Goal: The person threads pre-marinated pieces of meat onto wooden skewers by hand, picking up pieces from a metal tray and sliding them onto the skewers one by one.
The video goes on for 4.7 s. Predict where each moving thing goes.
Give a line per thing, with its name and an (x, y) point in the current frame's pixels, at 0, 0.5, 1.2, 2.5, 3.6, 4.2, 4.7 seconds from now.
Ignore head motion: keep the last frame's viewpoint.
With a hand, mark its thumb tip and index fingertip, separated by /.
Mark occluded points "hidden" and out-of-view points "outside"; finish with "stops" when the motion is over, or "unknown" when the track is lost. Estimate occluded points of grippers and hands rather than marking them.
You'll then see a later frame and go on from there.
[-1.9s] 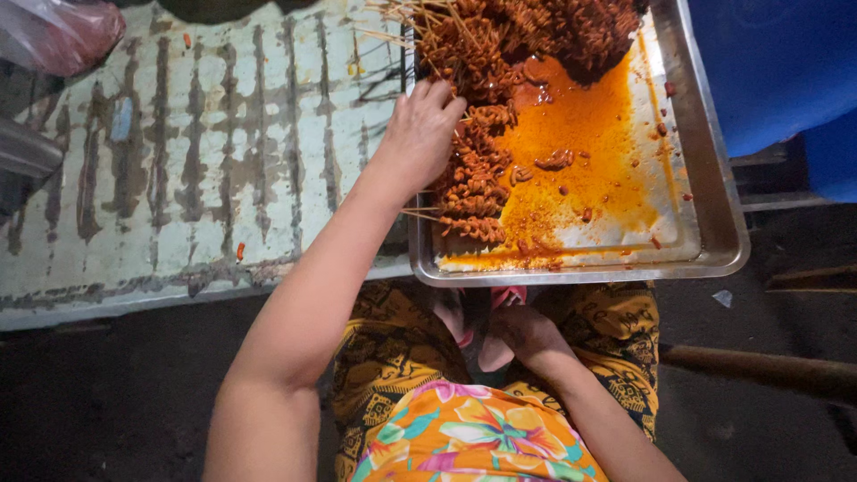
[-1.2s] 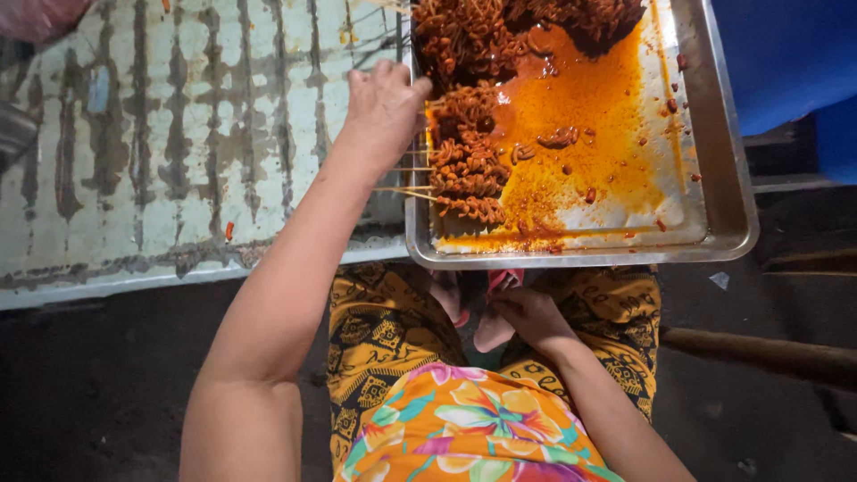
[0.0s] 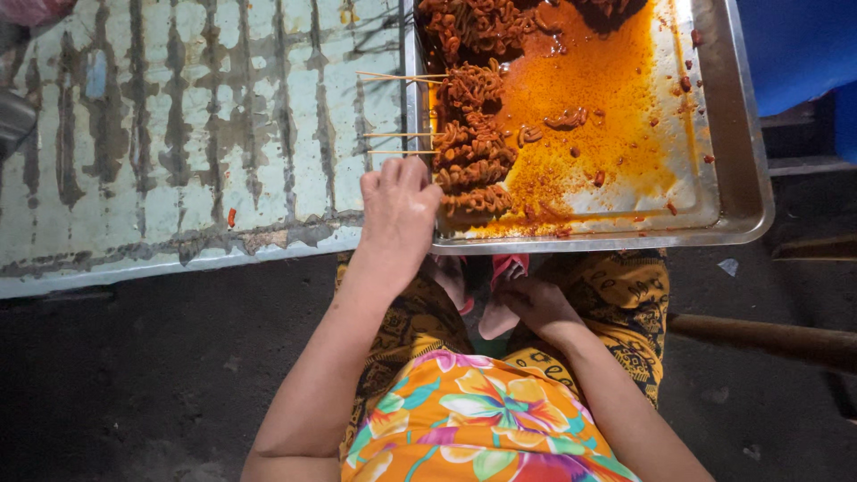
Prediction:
skewer of marinated meat: (478, 201) (481, 201) (534, 195) (540, 211) (549, 191) (643, 182) (642, 186)
left hand: (432, 204)/(436, 196) (434, 218)/(440, 213) (477, 230)/(477, 214) (493, 248)/(489, 238) (497, 249)/(501, 228) (429, 204)/(429, 202) (440, 218)/(439, 210)
right hand: (503, 299)/(498, 289) (503, 301)/(498, 289) (564, 258)/(551, 236) (588, 190)/(572, 171) (558, 194)/(564, 167) (636, 182)/(650, 158) (633, 196)/(651, 169)

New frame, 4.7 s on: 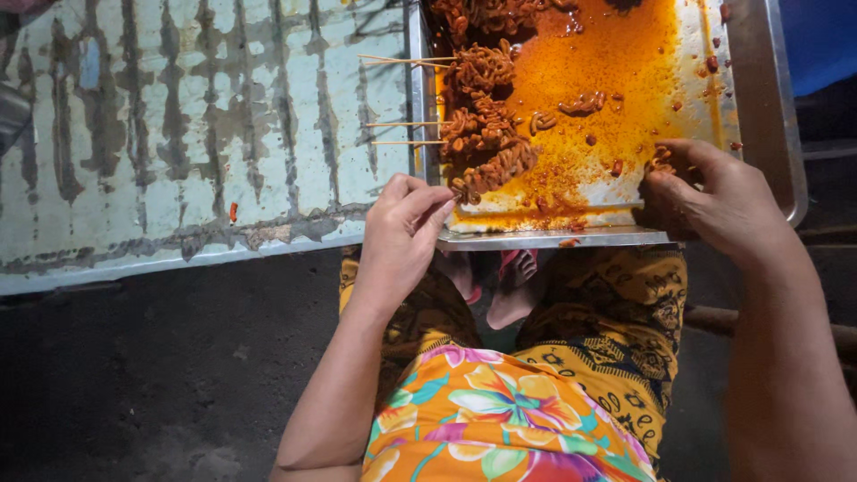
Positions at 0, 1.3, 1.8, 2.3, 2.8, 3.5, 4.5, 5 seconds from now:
skewer of marinated meat: (662, 167) (690, 192) stops
skewer of marinated meat: (495, 171) (550, 180) (553, 182) (552, 187) (572, 204) (638, 181) (645, 193) (645, 193)
skewer of marinated meat: (482, 142) (482, 142) (482, 142) (482, 142) (482, 142) (482, 142) (497, 149) (552, 168)
left hand: (449, 205)/(448, 196) (497, 226)/(496, 211) (491, 228)/(491, 209) (493, 236)/(494, 216) (516, 252)/(519, 240) (631, 250)/(630, 225) (453, 179)/(452, 175) (491, 211)/(487, 200)
right hand: (652, 178)/(670, 148) (522, 201)/(519, 178) (557, 186)/(560, 155) (595, 168)/(590, 144) (621, 171)/(604, 166) (671, 123)/(683, 101) (568, 251)/(567, 231) (519, 226)/(527, 184)

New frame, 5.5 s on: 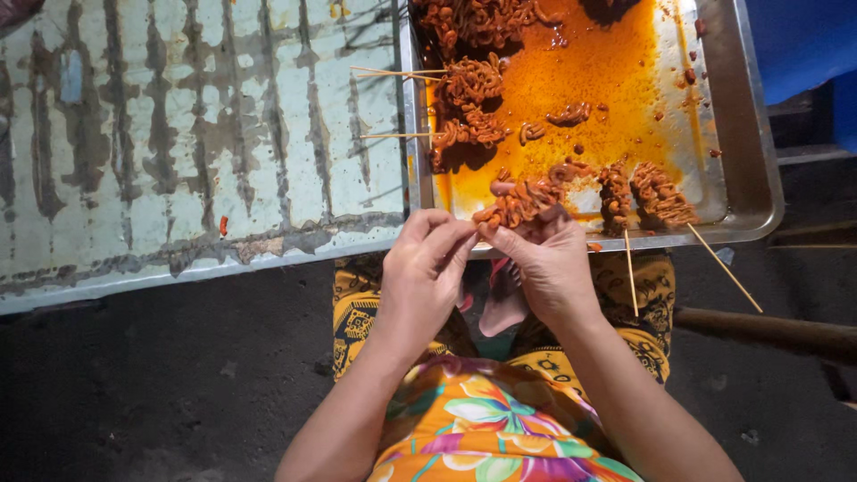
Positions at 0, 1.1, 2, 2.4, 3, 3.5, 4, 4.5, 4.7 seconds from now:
skewer of marinated meat: (532, 198) (532, 218) (488, 197) (474, 193) (460, 195) (452, 195) (451, 197) (437, 200) (444, 204)
long marinated meat piece: (568, 115) (568, 115) (568, 115) (571, 118) (589, 144) (549, 191) hidden hidden hidden
small curled meat piece: (530, 133) (530, 133) (530, 133) (530, 133) (530, 133) (530, 133) (525, 132) (548, 130) (540, 149)
left hand: (471, 240)/(469, 227) (477, 265)/(476, 249) (441, 242)/(437, 229) (431, 237)/(425, 226) (420, 242)/(413, 230) (414, 241)/(407, 229) (412, 245)/(405, 230) (403, 247)/(395, 233) (407, 249)/(400, 235)
right hand: (492, 231)/(502, 188) (592, 172)/(576, 164) (599, 160)/(595, 120) (588, 117)/(577, 102) (600, 131)/(602, 121) (563, 189)/(551, 169) (543, 128)/(529, 111) (557, 136)/(561, 119) (558, 135)/(548, 125)

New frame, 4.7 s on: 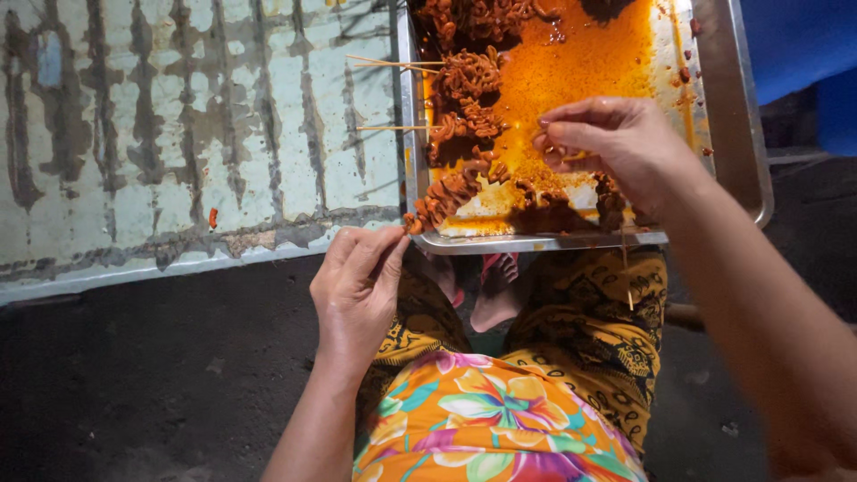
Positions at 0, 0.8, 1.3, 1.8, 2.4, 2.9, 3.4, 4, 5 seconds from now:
skewer of marinated meat: (447, 195) (480, 210) (488, 210) (487, 209) (494, 204) (508, 187) (557, 162) (655, 179) (703, 155)
small curled meat piece: (549, 142) (546, 180) (539, 175) (532, 177) (529, 172) hidden hidden hidden hidden
left hand: (404, 242)/(397, 228) (427, 255)/(423, 241) (435, 257)/(431, 245) (432, 256)/(426, 244) (440, 256)/(435, 242) (464, 245)/(461, 237) (479, 252)/(478, 221) (483, 272)/(486, 248) (424, 159)/(425, 146)
right hand: (557, 132)/(547, 122) (562, 164)/(555, 158) (555, 172)/(547, 159) (553, 174)/(550, 160) (551, 173)/(542, 163) (537, 199)/(546, 142) (551, 172)/(549, 139) (629, 195)/(675, 150) (618, 226)/(636, 170)

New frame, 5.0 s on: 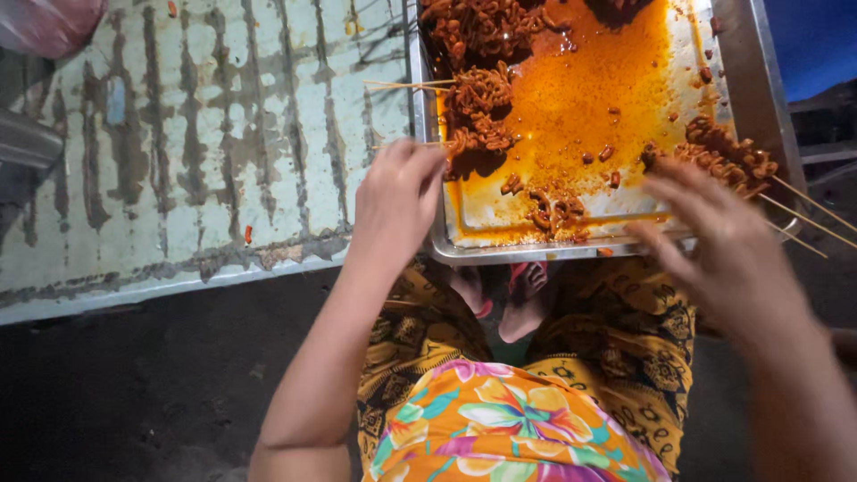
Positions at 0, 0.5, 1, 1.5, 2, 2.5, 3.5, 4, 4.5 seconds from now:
thick skewer of marinated meat: hidden (503, 17) (497, 94) (491, 172) (552, 191) (555, 187) (558, 189) (554, 201) (559, 202)
left hand: (438, 170)/(439, 158) (446, 11)/outside unknown
right hand: (639, 231)/(656, 172) (642, 283)/(640, 248) (637, 289)/(634, 258) (582, 285)/(577, 258) (585, 212)/(563, 196) (553, 202)/(546, 163) (541, 217)/(544, 170) (579, 195)/(562, 177) (569, 205)/(555, 181)

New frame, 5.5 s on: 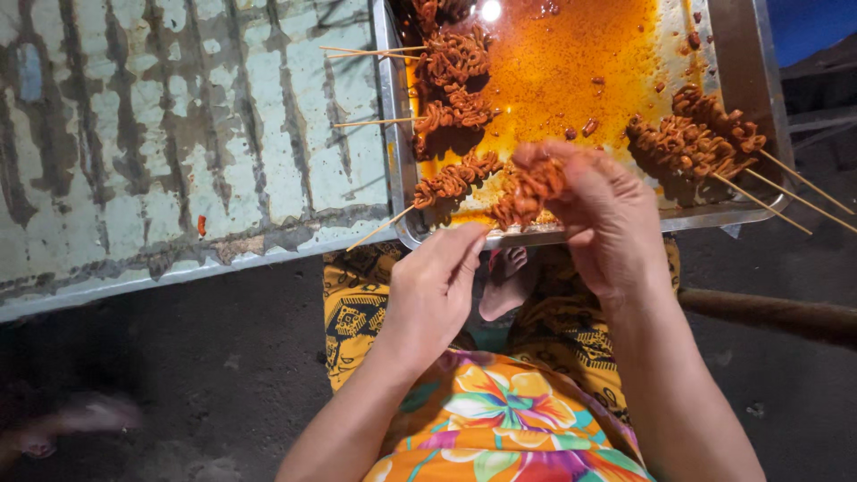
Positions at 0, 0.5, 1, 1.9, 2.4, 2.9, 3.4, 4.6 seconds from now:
thick skewer of marinated meat: (532, 190) (512, 165) (522, 169) (530, 170) (537, 174) (502, 158) (509, 162) (494, 170)
left hand: (476, 244)/(478, 227) (467, 222)/(470, 210) (474, 226)/(473, 209) (480, 228)/(480, 207) (479, 227)/(479, 209) (454, 220)/(469, 227) (462, 220)/(476, 223) (440, 220)/(441, 207)
right hand: (582, 160)/(555, 143) (566, 184)/(546, 180) (535, 206)/(530, 192) (529, 211)/(517, 199) (539, 203)/(521, 206) (577, 201)/(566, 166) (521, 216)/(512, 194) (599, 163)/(588, 141)

